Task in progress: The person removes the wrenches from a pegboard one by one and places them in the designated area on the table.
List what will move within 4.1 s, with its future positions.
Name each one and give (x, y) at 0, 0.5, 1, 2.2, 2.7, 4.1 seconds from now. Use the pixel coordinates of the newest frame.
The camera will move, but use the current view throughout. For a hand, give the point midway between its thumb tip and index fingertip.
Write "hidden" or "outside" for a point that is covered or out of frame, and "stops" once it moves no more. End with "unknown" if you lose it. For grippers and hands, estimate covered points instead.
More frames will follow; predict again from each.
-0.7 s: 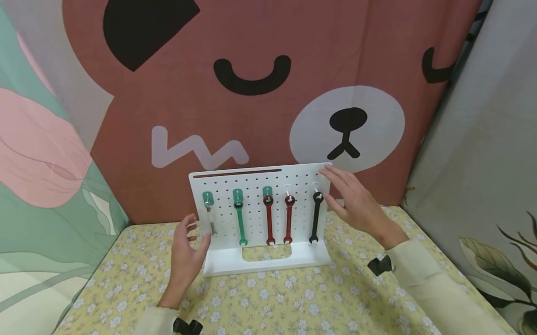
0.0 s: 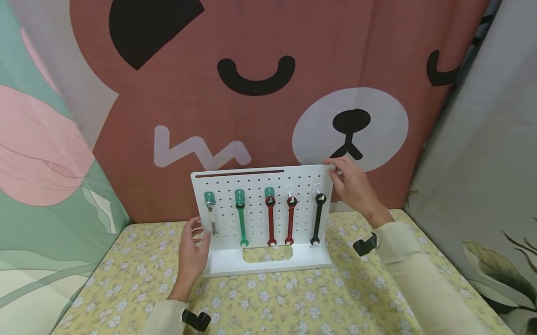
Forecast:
small silver wrench: (212, 220) (212, 220) (213, 220) (210, 225) (211, 230) (186, 248)
left hand: (205, 225) (210, 224) (216, 224) (214, 231) (214, 233) (190, 252)

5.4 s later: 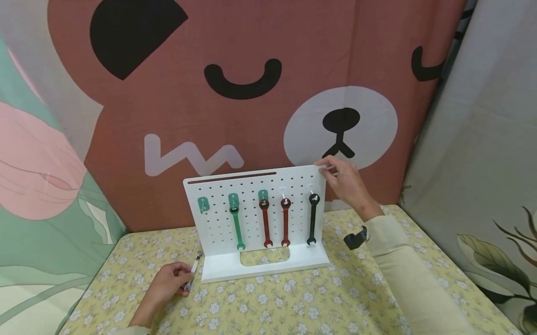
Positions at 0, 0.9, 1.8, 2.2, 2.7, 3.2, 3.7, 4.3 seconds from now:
green wrench: (237, 228) (237, 228) (237, 228) (237, 228) (237, 228) (239, 228) (240, 231) (239, 239)
left hand: (195, 274) (197, 275) (224, 247) (234, 236) (241, 233) (250, 237) (252, 243) (247, 250)

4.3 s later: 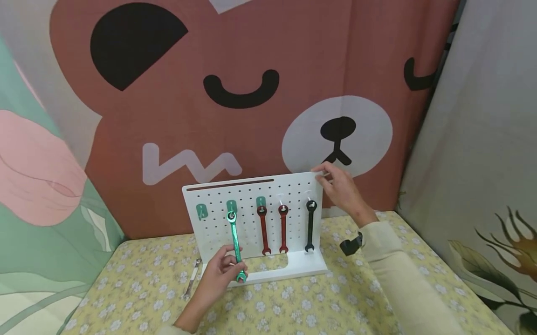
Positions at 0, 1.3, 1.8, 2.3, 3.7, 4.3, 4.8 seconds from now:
green wrench: (237, 246) (222, 246) (189, 266) (182, 272) (177, 276) stops
left hand: (244, 256) (228, 253) (196, 271) (186, 275) (181, 281) stops

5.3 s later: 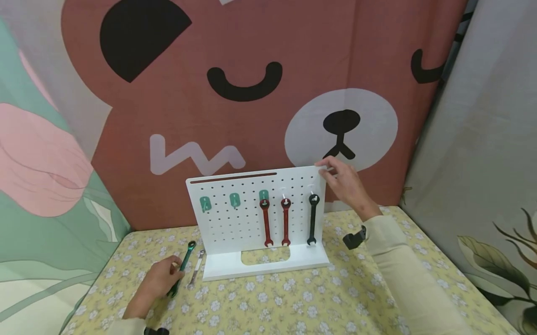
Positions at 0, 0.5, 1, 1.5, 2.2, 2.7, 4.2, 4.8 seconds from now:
red wrench: (267, 223) (267, 223) (267, 223) (267, 223) (267, 223) (268, 229) (266, 235) (239, 244)
left hand: (186, 270) (203, 262) (238, 254) (262, 233) (273, 234) (274, 239) (272, 241) (245, 250)

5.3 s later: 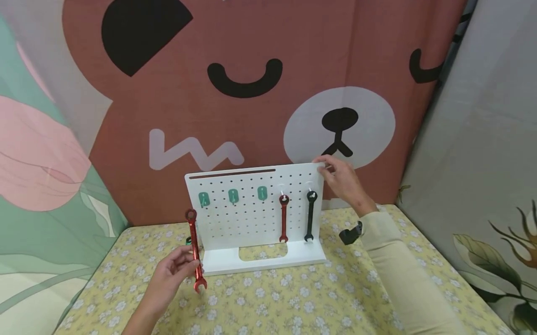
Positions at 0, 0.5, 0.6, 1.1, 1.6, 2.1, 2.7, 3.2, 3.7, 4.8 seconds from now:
red wrench: (196, 248) (165, 252) (161, 253) (161, 260) (161, 265) (162, 266) (160, 268) stops
left hand: (200, 254) (169, 255) (166, 256) (163, 262) (162, 267) (164, 272) (161, 277) (166, 273) (207, 262) (282, 235)

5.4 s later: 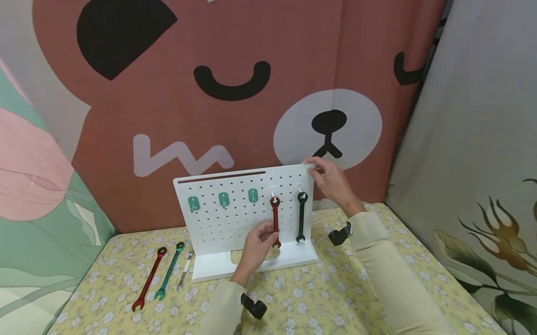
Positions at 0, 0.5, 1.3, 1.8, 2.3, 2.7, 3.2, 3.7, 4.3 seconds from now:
red wrench: (276, 222) (277, 227) (280, 232) (281, 231) (281, 230) (272, 235) (248, 249) (210, 252) (161, 256)
left hand: (280, 230) (283, 236) (285, 235) (286, 232) (286, 233) (279, 238) (255, 250) (216, 252) (165, 254)

